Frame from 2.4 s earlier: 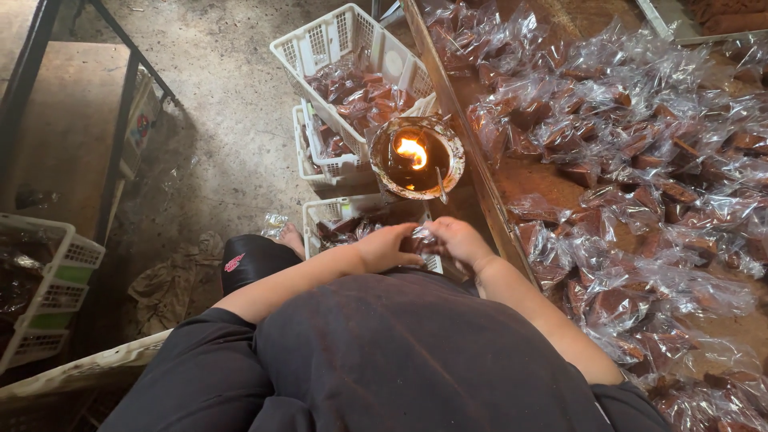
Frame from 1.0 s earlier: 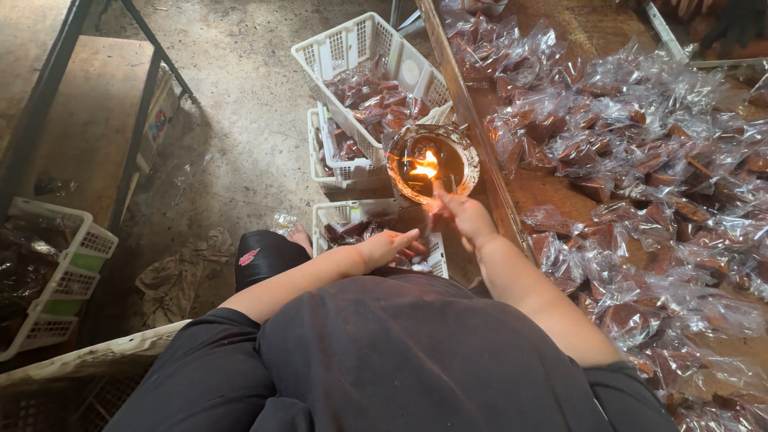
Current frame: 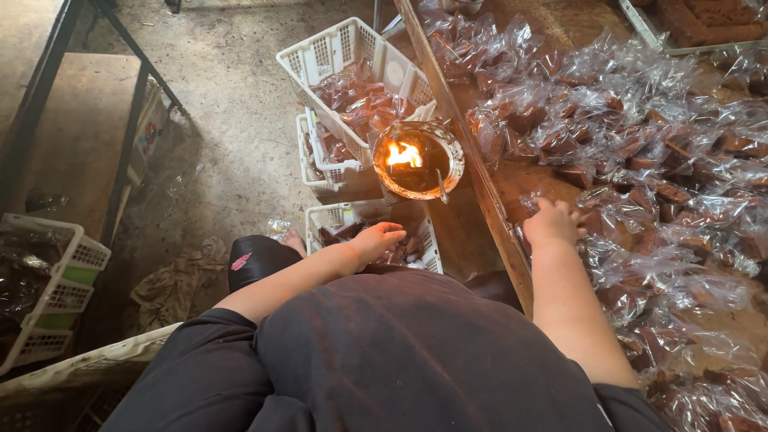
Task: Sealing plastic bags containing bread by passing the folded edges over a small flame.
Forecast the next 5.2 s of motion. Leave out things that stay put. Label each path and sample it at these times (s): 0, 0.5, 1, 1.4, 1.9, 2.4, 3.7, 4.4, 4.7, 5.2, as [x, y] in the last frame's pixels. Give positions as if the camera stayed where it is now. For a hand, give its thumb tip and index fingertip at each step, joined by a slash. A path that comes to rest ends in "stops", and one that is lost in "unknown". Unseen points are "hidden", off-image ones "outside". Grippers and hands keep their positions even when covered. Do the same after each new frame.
bread slice in clear plastic bag: [534, 209] [480, 187] [414, 226] [423, 240] [410, 235] [409, 228] [405, 232] [405, 234] [410, 234] [427, 197]
left hand: [404, 233]/[399, 230] [416, 232]/[418, 220] [412, 242]/[405, 219] [412, 238]/[407, 237] [401, 225]/[397, 223] [410, 254]/[400, 244] [395, 213]/[407, 204] [401, 218]/[409, 223] [406, 225]/[411, 224] [381, 208]/[383, 198]
right hand: [531, 217]/[535, 202] [476, 191]/[486, 191] [441, 217]/[441, 222] [450, 219]/[451, 194] [432, 229]/[435, 230] [435, 206]/[435, 201] [413, 237]/[413, 240] [408, 241]/[408, 246] [410, 236]/[409, 241] [424, 195]/[427, 203]

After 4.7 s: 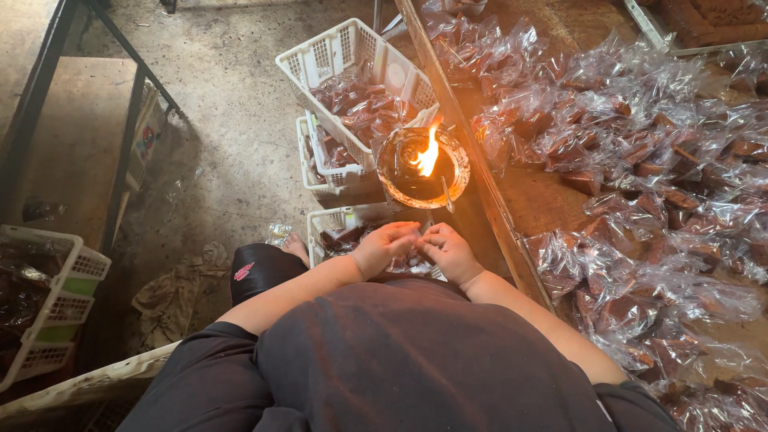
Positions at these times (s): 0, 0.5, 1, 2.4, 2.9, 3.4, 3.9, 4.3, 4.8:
bread slice in clear plastic bag: [418, 244] [435, 205] [426, 210] hidden hidden hidden hidden hidden hidden
bread slice in clear plastic bag: hidden hidden hidden hidden [612, 215] [419, 243] [418, 227] [428, 243] [432, 253]
left hand: [412, 234]/[417, 232] [387, 217]/[389, 206] [410, 241]/[410, 254] [406, 247]/[400, 239] [409, 242]/[410, 233] [415, 245]/[414, 232] [409, 245]/[402, 210] [417, 248]/[414, 231] [417, 246]/[415, 248]
right hand: [416, 245]/[416, 249] [431, 202]/[433, 210] [430, 194]/[433, 211] [550, 230]/[557, 230] [604, 224]/[625, 203] [445, 245]/[426, 229] [473, 220]/[472, 216] [441, 245]/[439, 239] [447, 233]/[446, 215]

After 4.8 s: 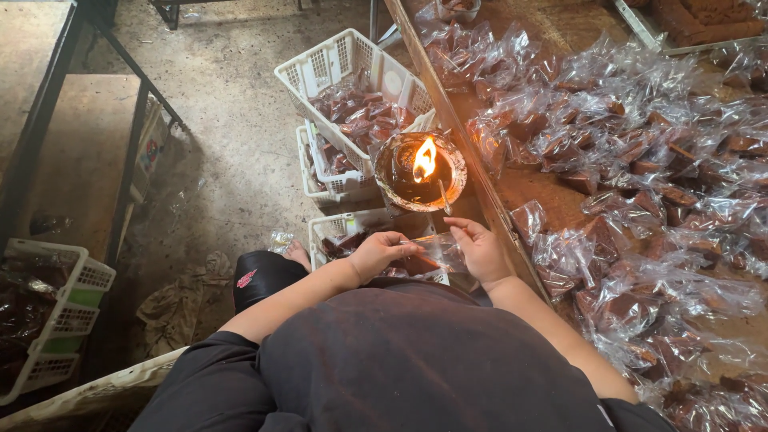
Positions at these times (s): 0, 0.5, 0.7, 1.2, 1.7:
bread slice in clear plastic bag: [430, 254] [423, 252] [425, 242] [419, 253] [429, 207]
left hand: [415, 248]/[413, 250] [423, 271]/[421, 245] [417, 271]/[410, 262] [420, 248]/[425, 230] [388, 219]/[392, 206]
right hand: [445, 234]/[443, 216] [430, 235]/[432, 249] [456, 216]/[449, 215] [402, 260]/[408, 262] [429, 195]/[432, 204]

